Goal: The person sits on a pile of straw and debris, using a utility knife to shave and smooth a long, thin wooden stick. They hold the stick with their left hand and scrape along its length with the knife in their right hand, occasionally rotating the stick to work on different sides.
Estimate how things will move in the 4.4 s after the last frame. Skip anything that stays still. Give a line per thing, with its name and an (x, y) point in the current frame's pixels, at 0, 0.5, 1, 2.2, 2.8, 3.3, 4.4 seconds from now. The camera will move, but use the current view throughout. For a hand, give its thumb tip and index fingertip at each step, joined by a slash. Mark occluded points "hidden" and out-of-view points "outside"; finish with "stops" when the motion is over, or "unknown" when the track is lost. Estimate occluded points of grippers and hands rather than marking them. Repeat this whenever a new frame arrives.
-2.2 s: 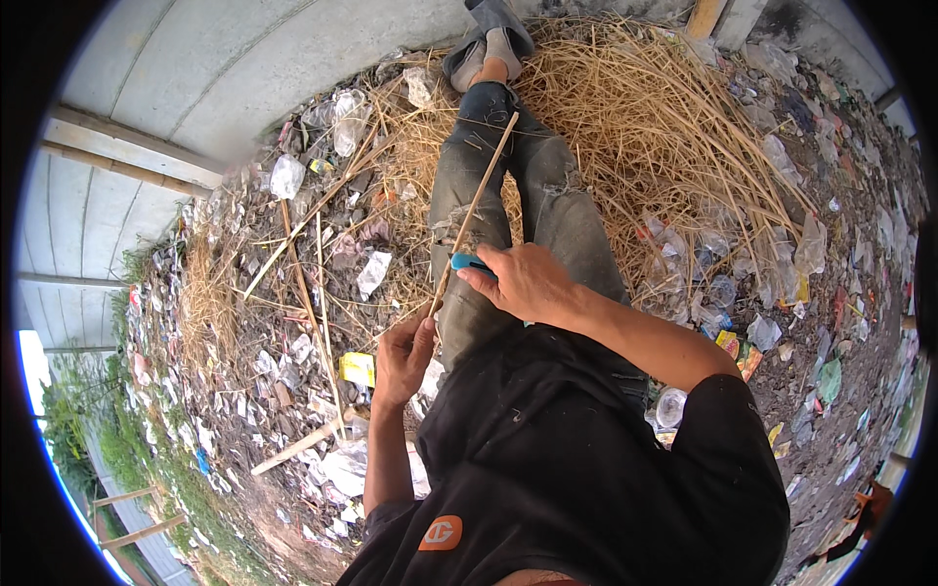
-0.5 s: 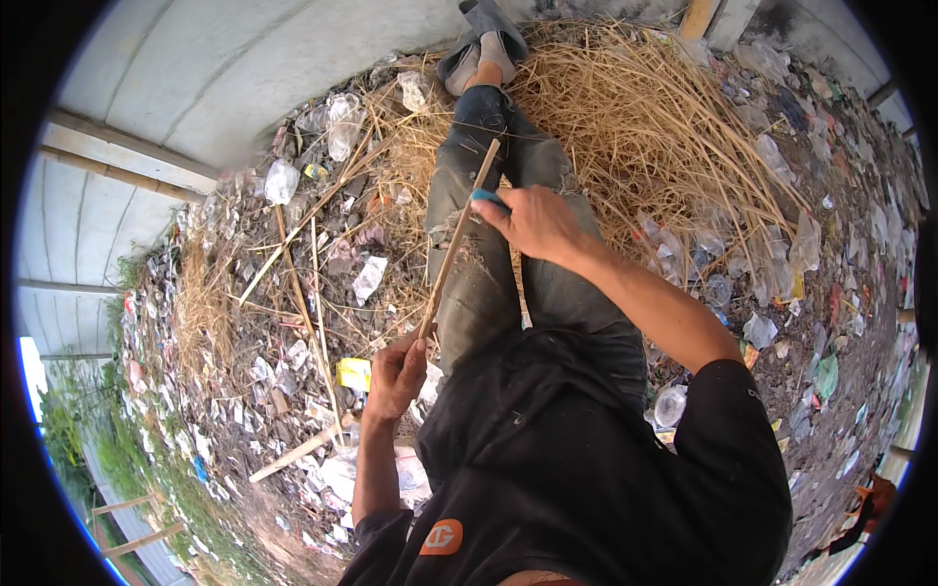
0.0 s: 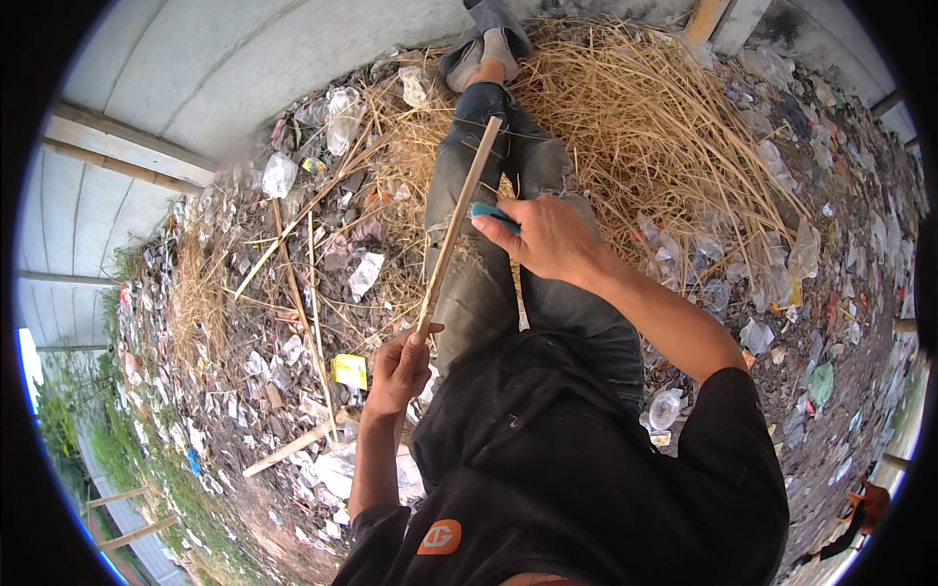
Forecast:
long thin wooden stick: (456, 224) (459, 243) (447, 248) (457, 210) (481, 263) (467, 198) (454, 226)
blue utility knife: (494, 215) (483, 225) (610, 110) (468, 223) (608, 113) (488, 223) (598, 104)
left hand: (418, 334)/(439, 330) (429, 336)/(447, 335) (411, 351)/(429, 345) (428, 318)/(421, 303) (423, 366)/(418, 345) (423, 315)/(412, 292) (418, 340)/(419, 325)
right hand: (480, 224)/(510, 231) (471, 238)/(505, 235) (602, 114)/(621, 150) (466, 224)/(499, 227) (594, 110)/(608, 151) (476, 233)/(512, 240) (598, 101)/(605, 144)

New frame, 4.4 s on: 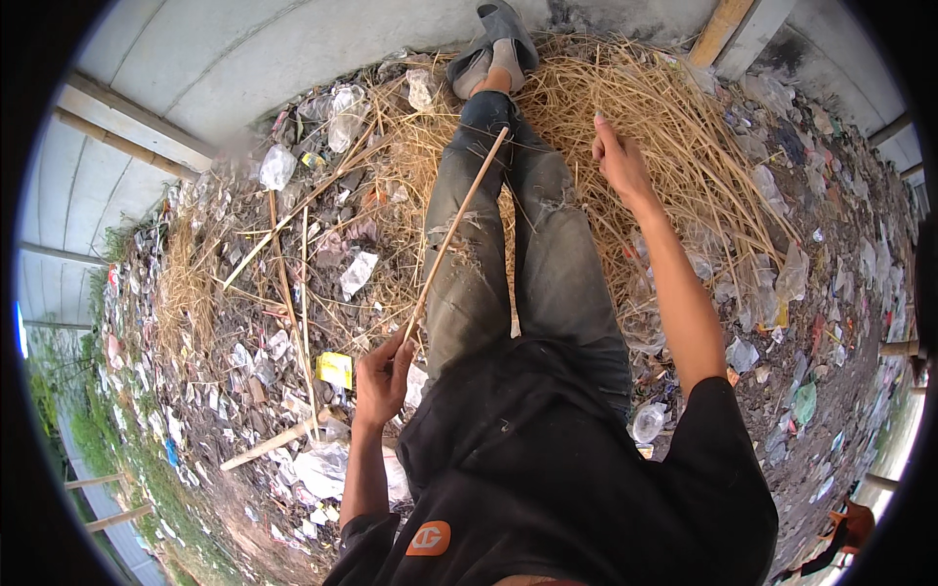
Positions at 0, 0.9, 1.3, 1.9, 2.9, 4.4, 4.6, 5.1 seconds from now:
long thin wooden stick: (451, 231) (405, 242) (355, 240) (452, 182) (453, 190) (469, 208) (381, 182) (279, 264)
blue utility knife: (599, 120) (461, 286) (493, 242) (454, 232) (529, 123) (565, 133) (568, 124) (440, 260)
left hand: (410, 343)/(410, 328) (436, 270)/(434, 284) (392, 271)/(395, 278) (406, 273)/(414, 314) (406, 307)/(408, 338) (409, 316)/(417, 342) (331, 285)/(332, 287) (233, 308)/(243, 265)
right hand: (600, 117)/(603, 160) (460, 303)/(480, 281) (478, 257)/(509, 244) (440, 248)/(476, 246) (486, 138)/(503, 152) (515, 119)/(514, 136) (520, 112)/(517, 120) (409, 268)/(410, 264)

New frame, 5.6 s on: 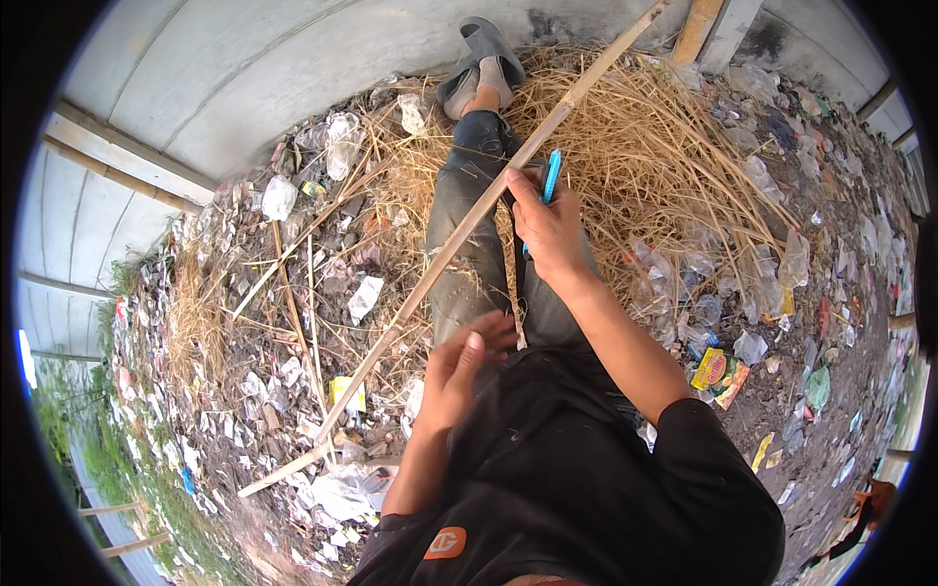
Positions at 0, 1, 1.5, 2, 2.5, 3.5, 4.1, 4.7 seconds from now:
long thin wooden stick: (476, 214) (480, 199) (458, 202) (489, 199) (503, 177) (497, 179) (473, 200) (502, 213)
blue utility knife: (550, 182) (487, 269) (479, 255) (511, 200) (527, 155) (534, 136) (539, 128) (558, 120)
left hand: (483, 337)/(497, 315) (466, 284)/(466, 283) (453, 281)/(452, 279) (477, 289)/(479, 288) (486, 307)/(485, 308) (457, 352)/(467, 343) (459, 353)/(466, 337) (451, 373)/(467, 361)
right hand: (512, 174)/(504, 189) (507, 280)/(510, 279) (501, 248)/(502, 247) (531, 217)/(534, 215) (535, 183)/(541, 184) (533, 142)/(537, 144) (508, 134)/(502, 130) (528, 131)/(548, 147)

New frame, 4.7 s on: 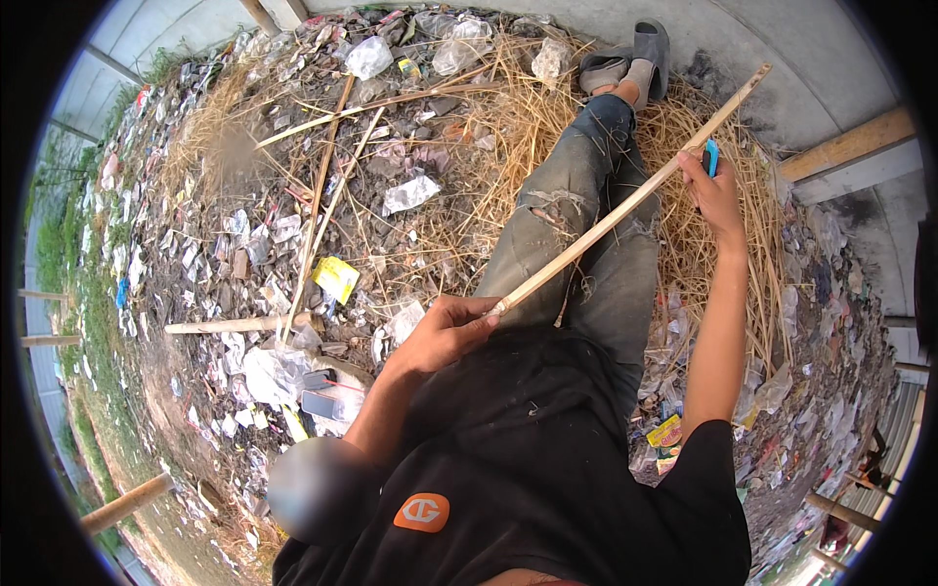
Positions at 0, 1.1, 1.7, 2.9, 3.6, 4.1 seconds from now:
long thin wooden stick: (630, 202) (602, 234) (598, 243) (588, 242) (599, 242) (596, 245)
blue utility knife: (711, 161) (657, 186) (653, 181) (638, 188) (643, 202) (641, 205)
black smartphone: (319, 404) (319, 404) (320, 407) (311, 350) (358, 339) (354, 324)
left hand: (498, 318)/(511, 314) (351, 318)/(337, 307) (320, 404)/(327, 427) (307, 346)/(306, 340) (337, 310)/(350, 317) (353, 317)/(343, 308)
right hand: (684, 152)/(685, 174) (632, 165)/(628, 173) (629, 159)/(625, 166) (612, 167)/(609, 175) (620, 180)/(616, 188) (617, 184)/(613, 193)

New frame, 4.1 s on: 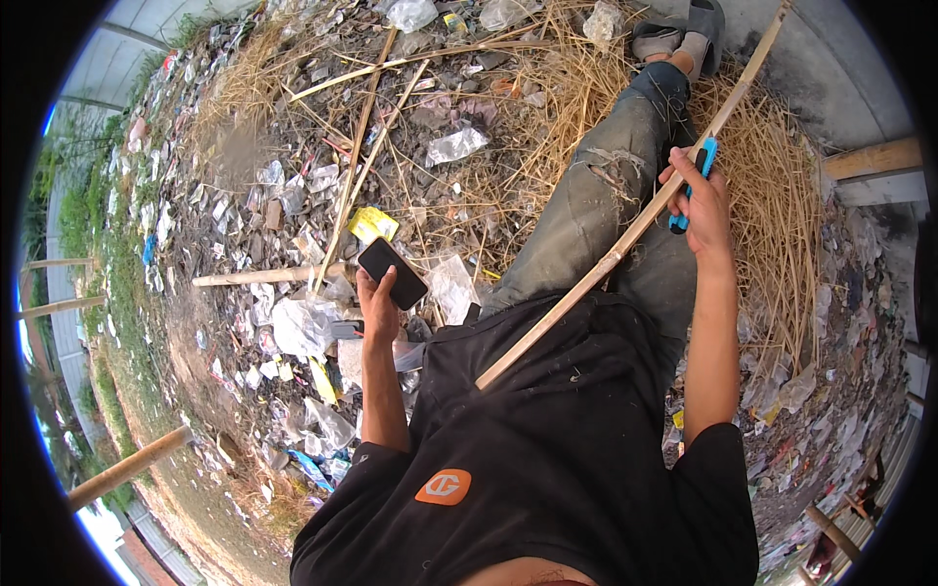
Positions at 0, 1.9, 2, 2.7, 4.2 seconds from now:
black smartphone: (393, 274) (389, 270) (389, 269) (396, 294) (329, 366)
left hand: (391, 267)/(381, 258) (409, 286)/(374, 257) (409, 286)/(374, 258) (387, 268)/(389, 270) (330, 346)/(298, 360)

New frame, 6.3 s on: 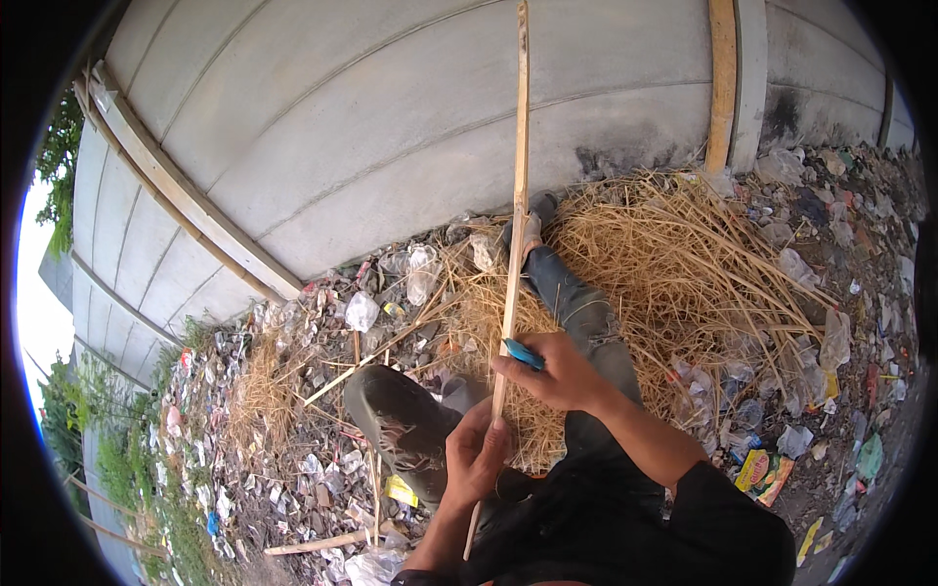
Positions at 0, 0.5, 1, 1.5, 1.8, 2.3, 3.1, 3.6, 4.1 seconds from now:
long thin wooden stick: (513, 278) (452, 322) (397, 336) (373, 305) (406, 295) (447, 242) (479, 281) (523, 294) (525, 289)
blue utility knife: (523, 355) (480, 351) (519, 218) (411, 287) (428, 143) (469, 165) (517, 199) (577, 224) (605, 212)
left hand: (501, 420)/(504, 399) (460, 396)/(469, 386) (409, 391)/(421, 372) (380, 337)/(395, 318) (413, 320)/(429, 329) (439, 287)/(457, 278) (467, 327)/(479, 320) (492, 362)/(509, 349) (494, 356)/(515, 345)
right hand: (499, 366)/(514, 370) (490, 346)/(499, 345) (525, 234)/(531, 236) (433, 274)/(437, 272) (448, 135)/(454, 136) (469, 179)/(474, 182) (531, 217)/(539, 213) (585, 242)/(595, 233) (590, 239)/(597, 223)

